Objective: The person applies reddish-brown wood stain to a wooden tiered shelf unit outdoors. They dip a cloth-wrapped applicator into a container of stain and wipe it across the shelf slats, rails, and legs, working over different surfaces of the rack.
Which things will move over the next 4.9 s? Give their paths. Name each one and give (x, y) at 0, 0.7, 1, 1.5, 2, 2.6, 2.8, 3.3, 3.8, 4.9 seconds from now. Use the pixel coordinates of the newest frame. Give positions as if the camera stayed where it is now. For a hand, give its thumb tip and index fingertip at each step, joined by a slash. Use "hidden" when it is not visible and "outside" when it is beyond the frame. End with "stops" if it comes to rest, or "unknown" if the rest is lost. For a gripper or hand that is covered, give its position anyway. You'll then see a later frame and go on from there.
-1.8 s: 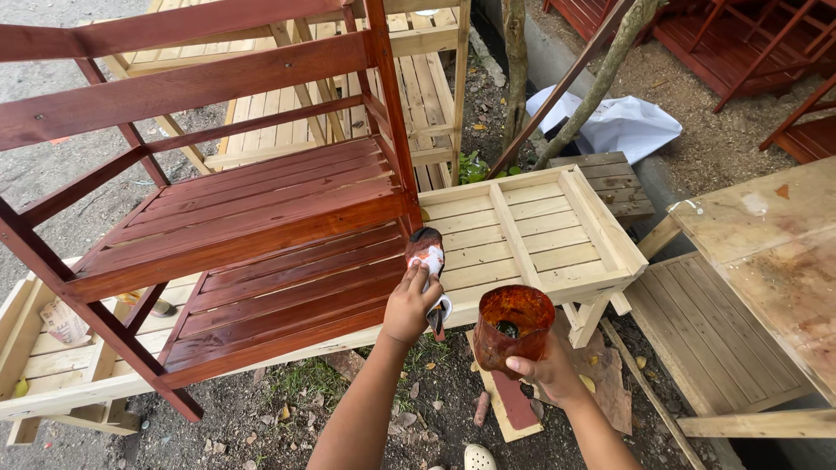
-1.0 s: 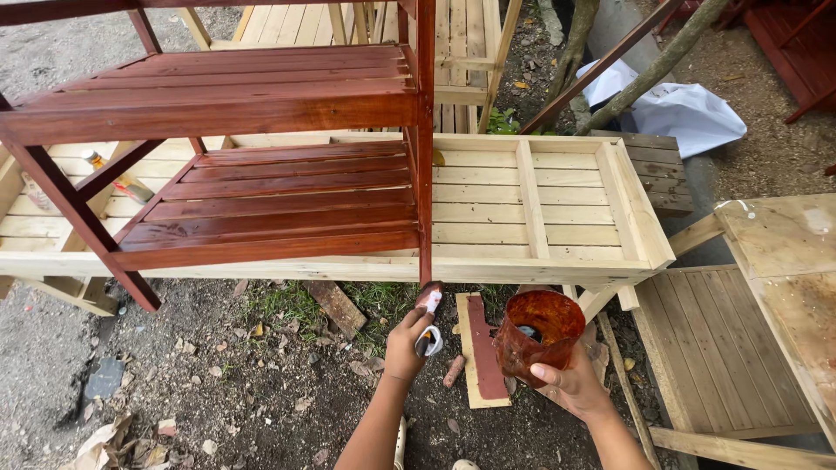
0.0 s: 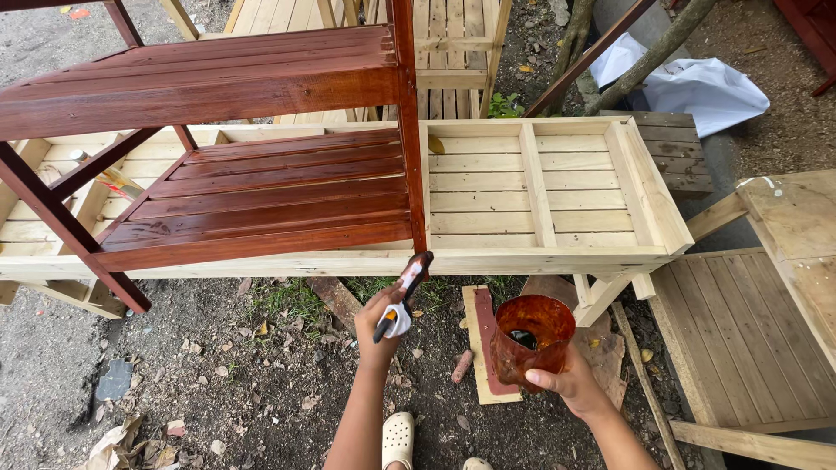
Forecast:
cloth-wrapped paintbrush: (402, 295) (406, 308) (399, 278) (392, 232) (383, 169) (369, 93) (362, 62) outside outside outside
cut plastic stain container: (532, 341) (520, 334) (518, 323) (499, 301) (484, 261) (474, 208) (478, 177) (475, 115) (496, 77) (512, 135)
left hand: (406, 308)/(403, 292) (406, 323)/(411, 302) (399, 291)/(401, 272) (398, 235)/(389, 228) (387, 175)/(378, 169) (374, 94)/(365, 95) (374, 58)/(367, 62) outside outside outside
right hand: (531, 375)/(532, 326) (516, 368)/(520, 317) (514, 357)/(518, 305) (495, 334)/(505, 283) (474, 296)/(494, 244) (466, 242)/(476, 194) (473, 211)/(482, 163) (472, 153)/(476, 102) (490, 112)/(499, 57) (498, 171)/(515, 118)

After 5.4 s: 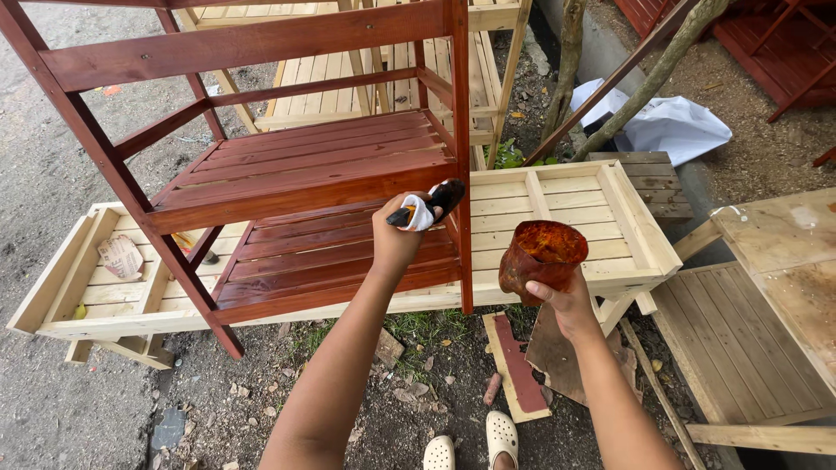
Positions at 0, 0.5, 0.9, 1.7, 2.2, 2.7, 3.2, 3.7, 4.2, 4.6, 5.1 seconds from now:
cloth-wrapped paintbrush: (426, 206) (410, 284) (411, 254) (415, 245) (422, 264) (416, 216) (423, 261) (407, 243) (419, 232) (403, 215) (404, 226)
cut plastic stain container: (542, 261) (536, 292) (550, 302) (545, 296) (540, 297) (539, 296) (540, 294) (543, 295) (534, 297) (545, 301) (535, 310)
left hand: (440, 209)/(427, 200) (417, 276)/(410, 277) (418, 246)/(406, 250) (424, 240)/(414, 241) (428, 254)/(424, 257) (425, 206)/(421, 209) (427, 252)/(424, 255) (415, 242)/(406, 239) (426, 231)/(417, 228) (407, 198)/(402, 197) (403, 188)/(402, 183)
right hand: (531, 287)/(543, 247) (527, 313)/(539, 277) (544, 326)/(551, 287) (540, 320)/(547, 281) (535, 322)/(543, 282) (533, 321)/(541, 281) (534, 318)/(541, 278) (537, 318)/(544, 279) (528, 322)/(538, 287) (537, 323)/(548, 293) (527, 332)/(539, 301)

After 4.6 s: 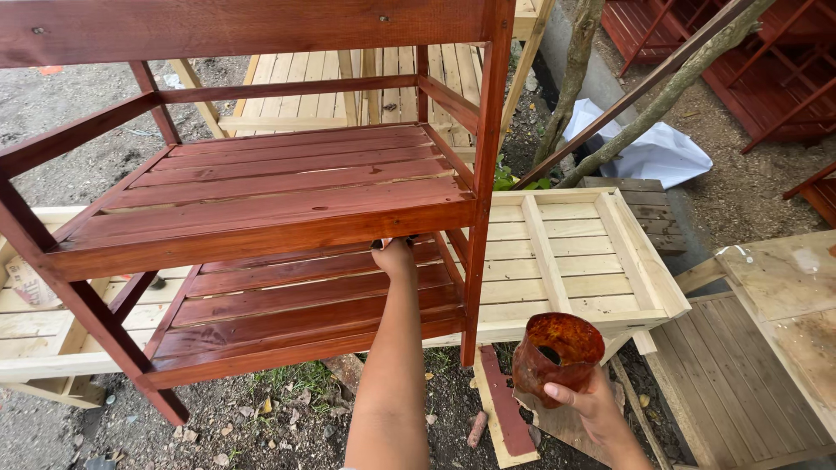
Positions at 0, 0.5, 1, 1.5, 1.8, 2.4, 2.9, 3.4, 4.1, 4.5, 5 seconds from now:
cloth-wrapped paintbrush: (391, 243) (393, 258) (397, 276) (395, 256) (399, 305) (314, 311) (454, 361) (376, 361) (184, 407) (326, 366) (136, 460)
cut plastic stain container: (556, 356) (545, 366) (537, 357) (562, 369) (554, 375) (559, 377) (565, 392) (521, 413) (410, 429) (407, 397) (342, 401)
left hand: (396, 224)/(391, 223) (391, 212)/(390, 205) (396, 280)/(393, 268) (404, 255)/(397, 253) (407, 298)/(398, 301) (326, 310)/(305, 309) (454, 392)/(456, 389) (374, 385)/(376, 383) (195, 428)/(207, 427) (328, 390)/(334, 387) outside
right hand: (550, 386)/(558, 344) (539, 397)/(548, 354) (530, 390)/(539, 344) (554, 405)/(561, 351) (549, 413)/(555, 355) (556, 415)/(557, 355) (562, 428)/(560, 375) (511, 447)/(516, 395) (397, 469)/(419, 408) (398, 431)/(411, 375) (333, 437)/(353, 376)

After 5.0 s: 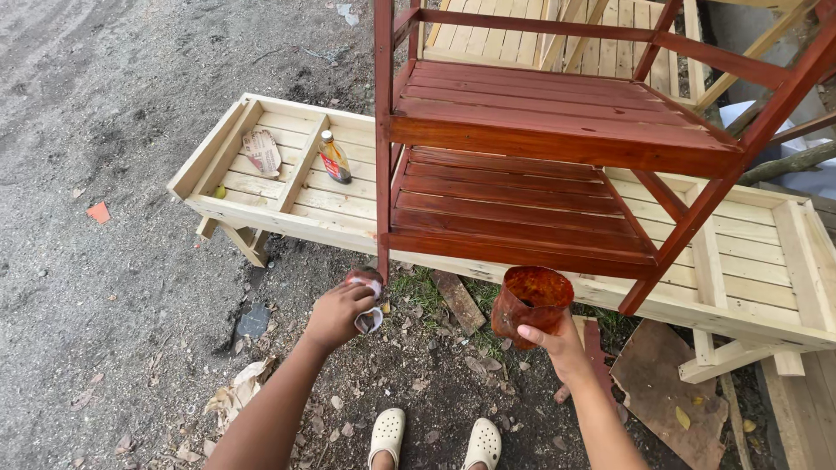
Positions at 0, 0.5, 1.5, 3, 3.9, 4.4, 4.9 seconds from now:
cloth-wrapped paintbrush: (367, 299) (376, 316) (372, 314) (337, 25) (326, 49) outside outside
cut plastic stain container: (530, 305) (469, 320) (467, 322) (459, 195) (457, 135) (464, 135) (471, 113)
left hand: (369, 317)/(371, 308) (365, 332)/(375, 324) (364, 322)/(370, 312) (342, 31)/(329, 14) (343, 48)/(333, 28) outside outside
right hand: (525, 328)/(537, 291) (455, 340)/(472, 314) (451, 344)/(475, 311) (442, 226)/(473, 178) (438, 164)/(474, 120) (441, 162)/(481, 121) (446, 142)/(489, 100)

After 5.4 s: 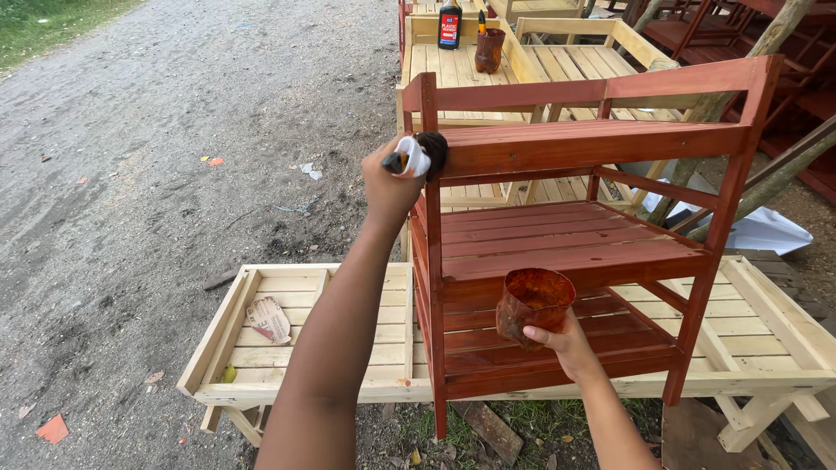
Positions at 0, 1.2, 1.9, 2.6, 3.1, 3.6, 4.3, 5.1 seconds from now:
cloth-wrapped paintbrush: (415, 155) (425, 344) (427, 368) (430, 365) (437, 442) (466, 415) (424, 432) (425, 396)
cut plastic stain container: (534, 307) (518, 301) (524, 340) (523, 376) (539, 434) (569, 349) (550, 317) (525, 305)
left hand: (424, 155)/(414, 154) (429, 360)/(427, 341) (431, 366)/(429, 363) (433, 373)/(435, 357) (438, 453)/(440, 446) (473, 411)/(467, 410) (438, 426)/(432, 418) (440, 386)/(428, 378)
right hand: (529, 331)/(539, 292) (519, 327)/(516, 289) (527, 368)/(520, 328) (524, 402)/(526, 359) (539, 467)/(541, 425) (559, 378)/(576, 337) (544, 341)/(548, 303) (519, 332)/(528, 286)

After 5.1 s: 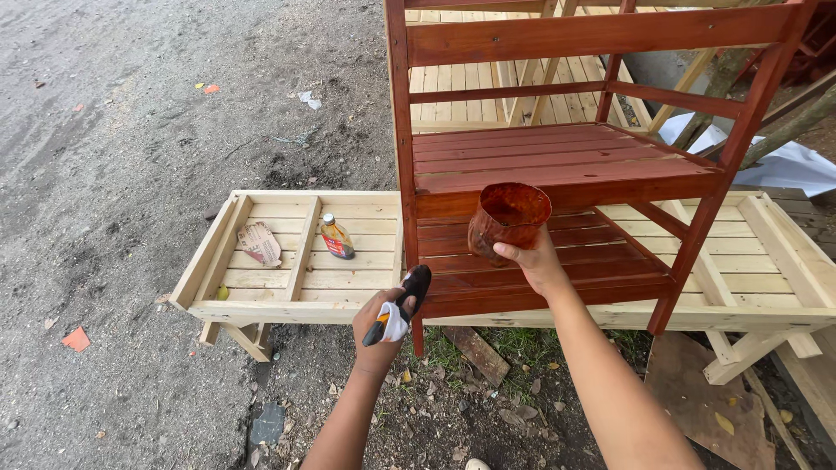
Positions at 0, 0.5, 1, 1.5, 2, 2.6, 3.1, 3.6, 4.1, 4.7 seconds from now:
cloth-wrapped paintbrush: (397, 307) (487, 247) (519, 264) (472, 266) (377, 334) (402, 368) (404, 333) (397, 278) (390, 222) (393, 113)
cut plastic stain container: (508, 222) (505, 256) (510, 256) (492, 277) (502, 333) (506, 358) (496, 336) (492, 275) (496, 236) (497, 166)
left hand: (413, 298)/(401, 290) (484, 248)/(488, 227) (505, 272)/(509, 259) (489, 266)/(473, 257) (389, 334)/(380, 324) (410, 373)/(407, 362) (403, 340)/(406, 327) (398, 284)/(395, 274) (396, 223)/(388, 213) (404, 116)/(394, 105)
right hand: (498, 248)/(513, 204) (482, 288)/(497, 226) (495, 299)/(512, 238) (482, 310)/(499, 251) (490, 356)/(509, 320) (496, 379)/(511, 348) (485, 361)/(499, 324) (485, 304)/(493, 263) (491, 264)/(499, 220) (489, 195)/(503, 150)

